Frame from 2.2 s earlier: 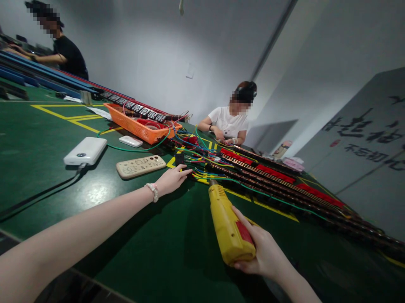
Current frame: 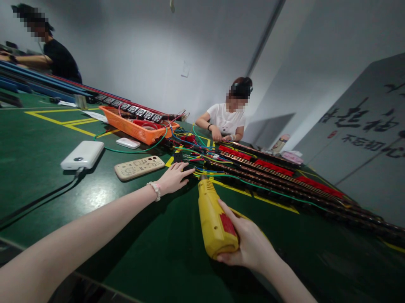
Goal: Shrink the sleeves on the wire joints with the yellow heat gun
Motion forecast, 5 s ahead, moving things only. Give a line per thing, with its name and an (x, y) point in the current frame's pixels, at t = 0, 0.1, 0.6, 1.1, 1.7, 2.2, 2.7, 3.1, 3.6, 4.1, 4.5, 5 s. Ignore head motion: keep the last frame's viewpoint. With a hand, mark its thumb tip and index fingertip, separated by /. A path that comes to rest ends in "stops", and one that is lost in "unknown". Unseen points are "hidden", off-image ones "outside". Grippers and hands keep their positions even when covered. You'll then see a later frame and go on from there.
yellow heat gun: (215, 220) (210, 218) (208, 218) (232, 217) (213, 223) (213, 223) (215, 224) (218, 228) (218, 230) (215, 231) (211, 232) (217, 232)
black socket module with wires: hidden hidden hidden (190, 172) (189, 174) (171, 167) (171, 167) (171, 167) (180, 173) (182, 175) stops
black socket module with wires: (178, 157) (178, 157) (178, 157) (178, 157) (178, 157) (178, 157) (181, 153) (179, 145) (171, 165) stops
left hand: (187, 179)/(195, 170) (187, 180)/(195, 170) (183, 175)/(195, 170) (186, 176)/(193, 167) (187, 179)/(194, 171) (174, 164)/(176, 158) (187, 158)/(182, 154) (187, 150)/(184, 144) (190, 180)/(188, 173) (187, 179)/(189, 170) (189, 179)/(192, 174) (188, 180)/(193, 173)
right hand: (218, 256)/(221, 200) (214, 255)/(217, 198) (210, 254)/(213, 196) (234, 244)/(239, 198) (216, 263)/(217, 201) (216, 260)/(219, 201) (217, 265)/(221, 203) (220, 270)/(224, 205) (222, 275)/(223, 207) (222, 207)/(214, 196) (206, 196)/(204, 182) (210, 198)/(207, 183)

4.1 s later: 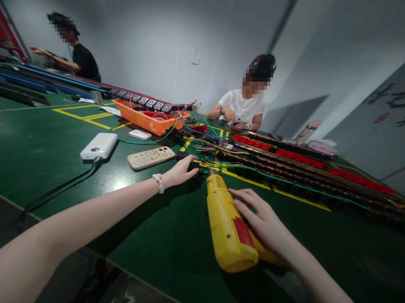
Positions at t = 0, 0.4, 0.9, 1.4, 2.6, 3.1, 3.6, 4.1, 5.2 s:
yellow heat gun: (228, 225) (224, 225) (231, 226) (249, 230) hidden (216, 218) (227, 216) (234, 216) (232, 210)
right hand: (237, 200)/(228, 188) (218, 187)/(216, 173) (223, 190)/(220, 175) (245, 189)/(237, 177) unknown

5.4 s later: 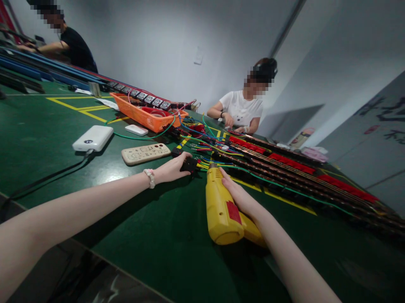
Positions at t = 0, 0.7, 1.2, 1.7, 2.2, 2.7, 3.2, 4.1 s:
yellow heat gun: (222, 208) (216, 219) (236, 220) (210, 212) (214, 209) (236, 212) (238, 213) (214, 212)
right hand: (223, 178)/(221, 167) (215, 185)/(213, 171) (232, 187)/(227, 175) (209, 179)/(207, 166) (215, 178)/(213, 166) (234, 182)/(232, 171) (237, 182)/(235, 171) (214, 179)/(213, 167)

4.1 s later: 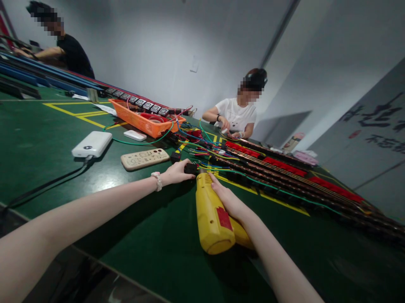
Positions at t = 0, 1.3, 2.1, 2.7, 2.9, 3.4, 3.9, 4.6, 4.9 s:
yellow heat gun: (213, 215) (234, 211) (216, 221) (224, 212) (224, 210) (211, 216) (217, 211) (218, 212) (209, 215)
left hand: (194, 177)/(193, 168) (193, 166)/(193, 168) (195, 178)/(192, 166) (194, 174)/(194, 165) (196, 171)/(196, 163) stops
right hand: (212, 183)/(211, 171) (234, 183)/(231, 174) (214, 187)/(212, 174) (225, 182)/(223, 172) (225, 182)/(223, 171) (212, 183)/(211, 171) (218, 183)/(217, 172) (219, 182)/(218, 171) (210, 186)/(208, 172)

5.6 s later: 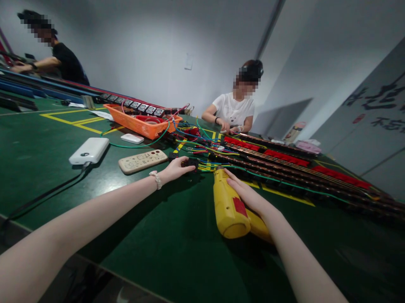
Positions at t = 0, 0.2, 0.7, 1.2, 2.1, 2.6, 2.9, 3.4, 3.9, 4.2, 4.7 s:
yellow heat gun: (228, 205) (229, 206) (212, 221) (224, 210) (216, 221) (227, 208) (231, 204) (221, 216) (215, 222) (225, 207) (223, 212)
right hand: (228, 178)/(227, 168) (230, 178)/(227, 167) (211, 186)/(207, 174) (222, 180)/(220, 169) (213, 187)/(210, 174) (227, 179)/(225, 169) (233, 177)/(231, 168) (221, 183)/(217, 172) (214, 187)/(211, 175) (225, 178)/(223, 169) (224, 181)/(221, 171)

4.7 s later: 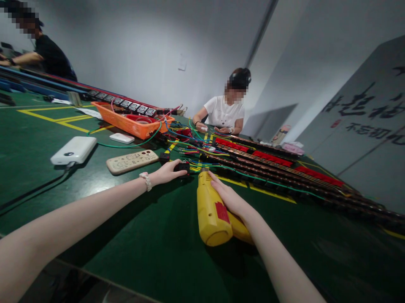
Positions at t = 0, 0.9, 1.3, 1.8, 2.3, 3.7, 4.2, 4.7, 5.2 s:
yellow heat gun: (212, 210) (213, 206) (210, 208) (206, 210) (202, 213) (249, 230) (245, 219) (249, 225) (252, 233)
black socket module with wires: (183, 168) (183, 168) (182, 168) (183, 169) (183, 168) (173, 152) (174, 150) (174, 148) (175, 145)
left hand: (187, 172)/(185, 167) (188, 173)/(187, 167) (188, 174)/(187, 167) (187, 173)/(186, 167) (187, 173)/(186, 167) (173, 154)/(170, 149) (178, 157)/(181, 152) (182, 163)/(185, 161) (150, 225)/(160, 201)

